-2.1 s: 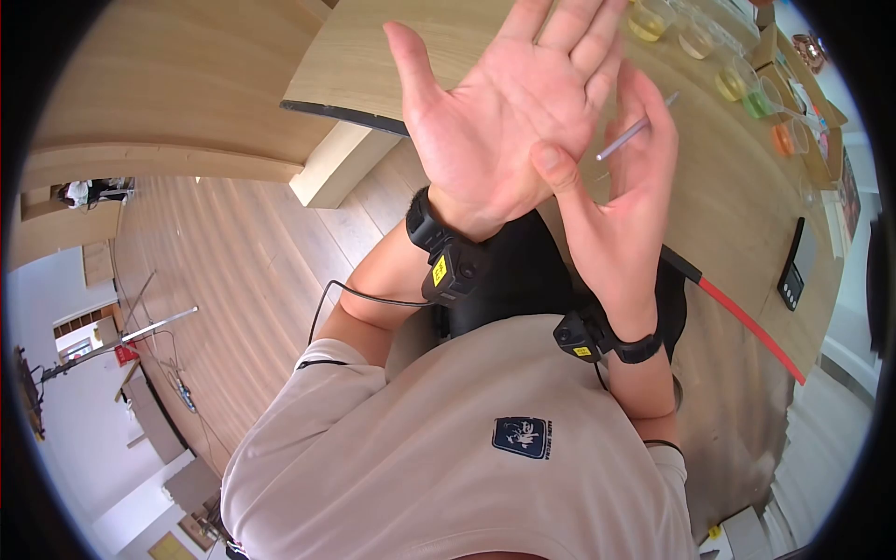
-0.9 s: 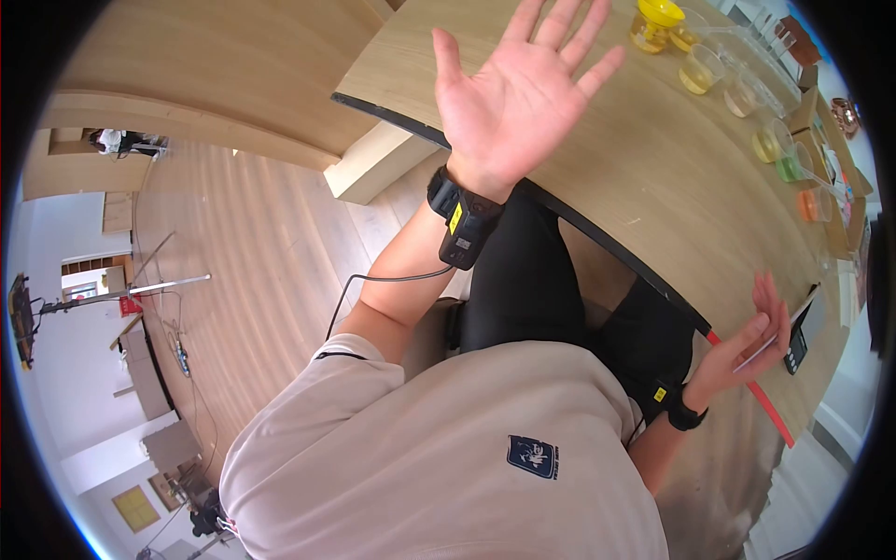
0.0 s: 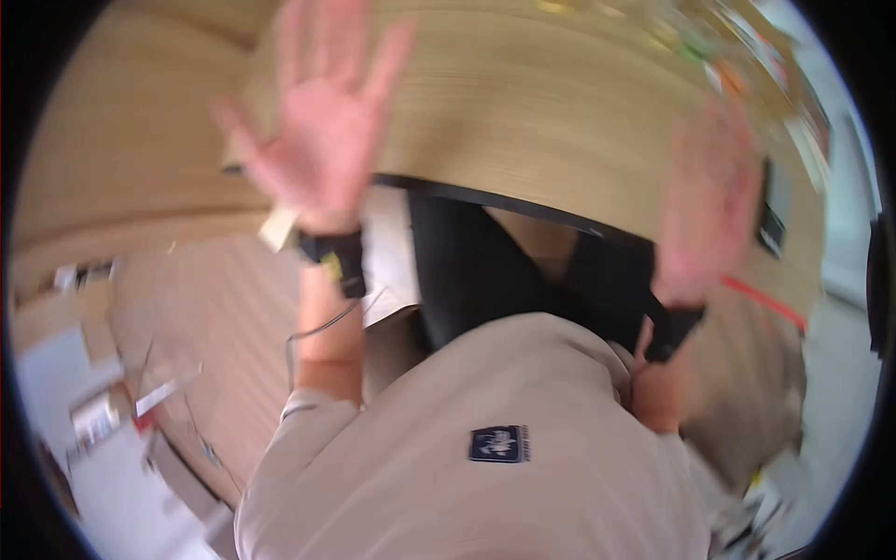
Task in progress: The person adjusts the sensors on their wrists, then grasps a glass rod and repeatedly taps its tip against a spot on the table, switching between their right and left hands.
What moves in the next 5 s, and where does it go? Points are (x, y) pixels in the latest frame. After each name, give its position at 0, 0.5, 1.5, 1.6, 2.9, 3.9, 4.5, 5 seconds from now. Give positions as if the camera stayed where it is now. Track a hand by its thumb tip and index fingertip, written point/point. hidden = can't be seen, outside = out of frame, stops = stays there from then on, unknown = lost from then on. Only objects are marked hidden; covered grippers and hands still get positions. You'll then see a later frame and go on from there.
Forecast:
thin metal lab spoon: (722, 196) (721, 121) (703, 104) (699, 104) hidden (696, 112) (724, 128) (594, 99)
left hand: (204, 110)/outside (439, 88)/(476, 58) (657, 260)/(642, 144) (659, 257)/(639, 139) (660, 234)/(643, 168) (649, 242)/(648, 204) (595, 188)/(585, 51) (544, 158)/(501, 33)
right hand: (760, 180)/(744, 122) (765, 152)/(729, 68) (780, 144)/(680, 5) (776, 143)/(682, 4) unknown

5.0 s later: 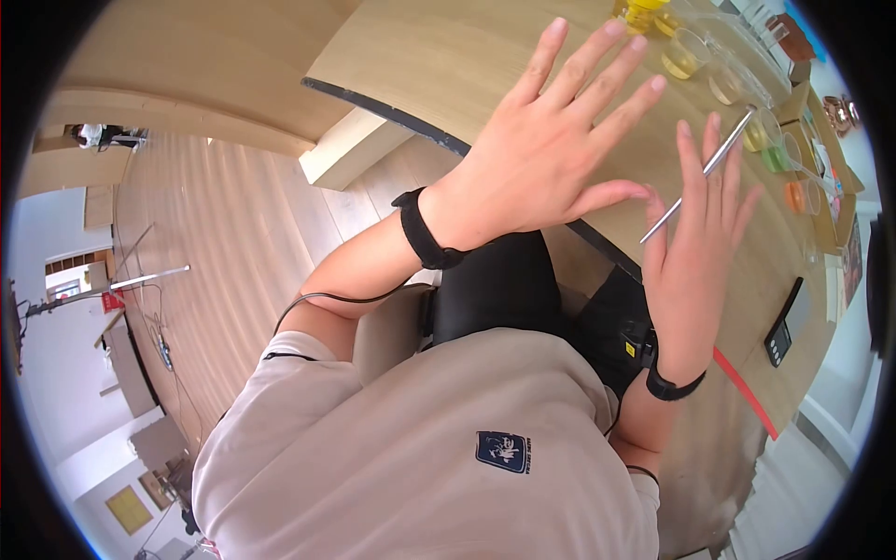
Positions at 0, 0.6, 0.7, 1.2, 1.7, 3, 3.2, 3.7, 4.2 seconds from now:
thin metal lab spoon: (704, 172) (692, 149) (691, 152) (742, 323) (808, 424) (846, 272) (846, 249) (831, 235) (819, 229)
left hand: (648, 203)/(662, 84) (627, 194)/(648, 85) (611, 184)/(627, 81) (466, 131)/(446, 135) (469, 128)/(442, 142) unknown
right hand: (658, 189)/(681, 122) (641, 187)/(674, 114) (639, 184)/(672, 111) (745, 264)/(745, 243) (812, 417)/(819, 399) unknown

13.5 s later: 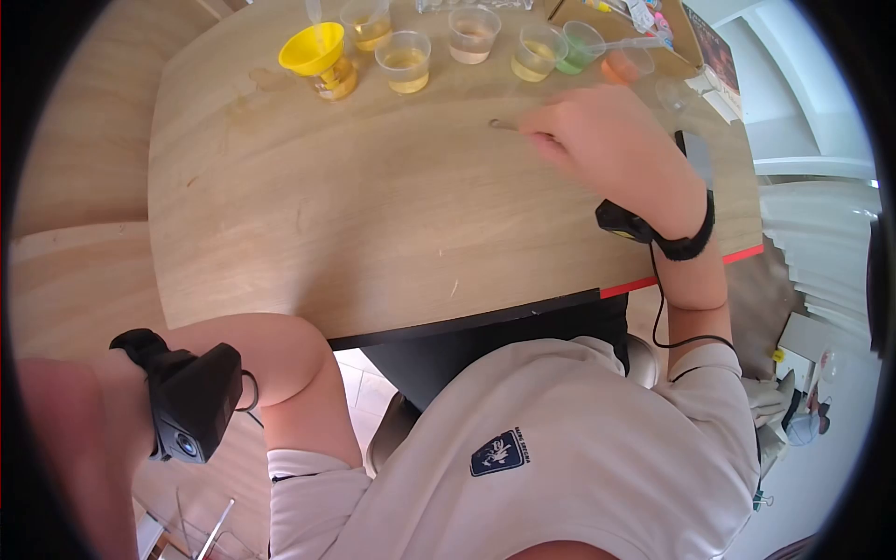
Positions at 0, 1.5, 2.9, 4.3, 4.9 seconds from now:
thin metal lab spoon: (539, 133) (373, 176) hidden (444, 121) (508, 110)
right hand: (547, 143)/(547, 135) (390, 160)/(385, 148) (509, 105)/(478, 79) (445, 128)/(444, 120) (501, 118)/(508, 108)

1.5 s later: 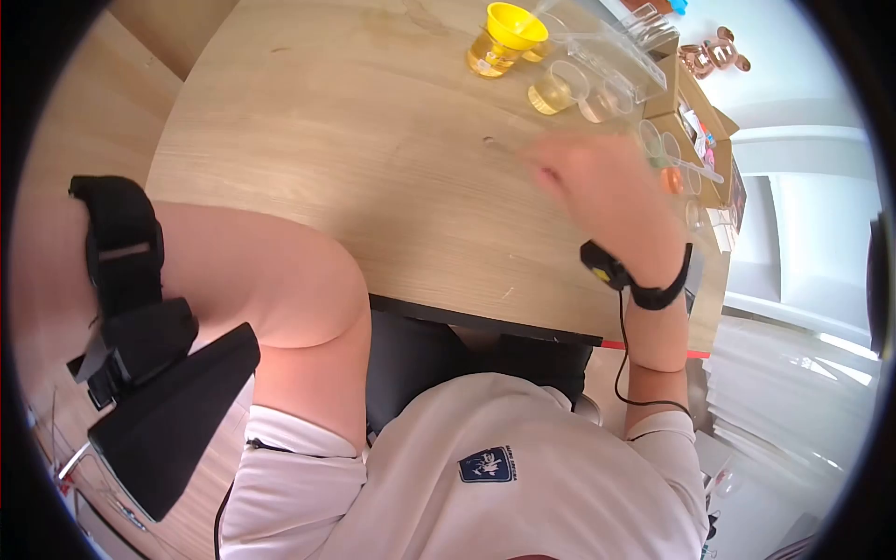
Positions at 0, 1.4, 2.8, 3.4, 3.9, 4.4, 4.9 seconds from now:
thin metal lab spoon: (529, 160) hidden (613, 159) (646, 178) (664, 162) (634, 155) (602, 148)
right hand: (559, 158)/(555, 146) (624, 171)/(617, 140) (613, 164)/(612, 158) (641, 180)/(646, 177) (651, 158)/(654, 154) (616, 160)/(616, 157) (574, 161)/(581, 166)

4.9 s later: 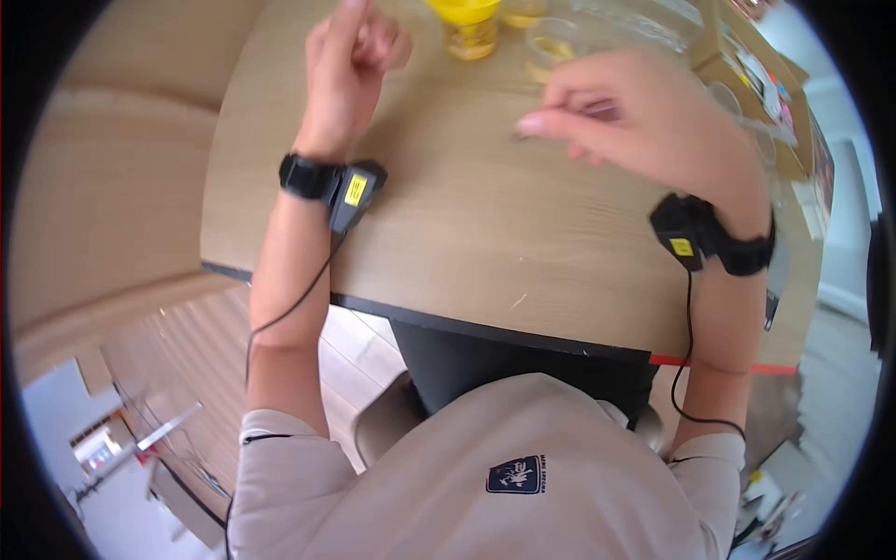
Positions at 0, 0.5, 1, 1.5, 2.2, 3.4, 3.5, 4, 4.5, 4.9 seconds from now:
thin metal lab spoon: (581, 113) (550, 140) (509, 135) (575, 153) (567, 132) (692, 146) (659, 148) (662, 129) (649, 129) (677, 164)
left hand: outside/(366, 45) (257, 18)/(296, 39) (257, 18)/(294, 35) (259, 16)/(291, 33) (258, 16)/(292, 32) (264, 17)/(291, 37) stops
right hand: (540, 140)/(561, 144) (543, 144)/(544, 146) (503, 145)/(504, 134) (569, 159)/(572, 147) (557, 146)/(556, 131) (682, 156)/(686, 158) (652, 136)/(658, 137) (649, 111)/(684, 154) (653, 135)/(675, 152) (667, 161)/(691, 180)

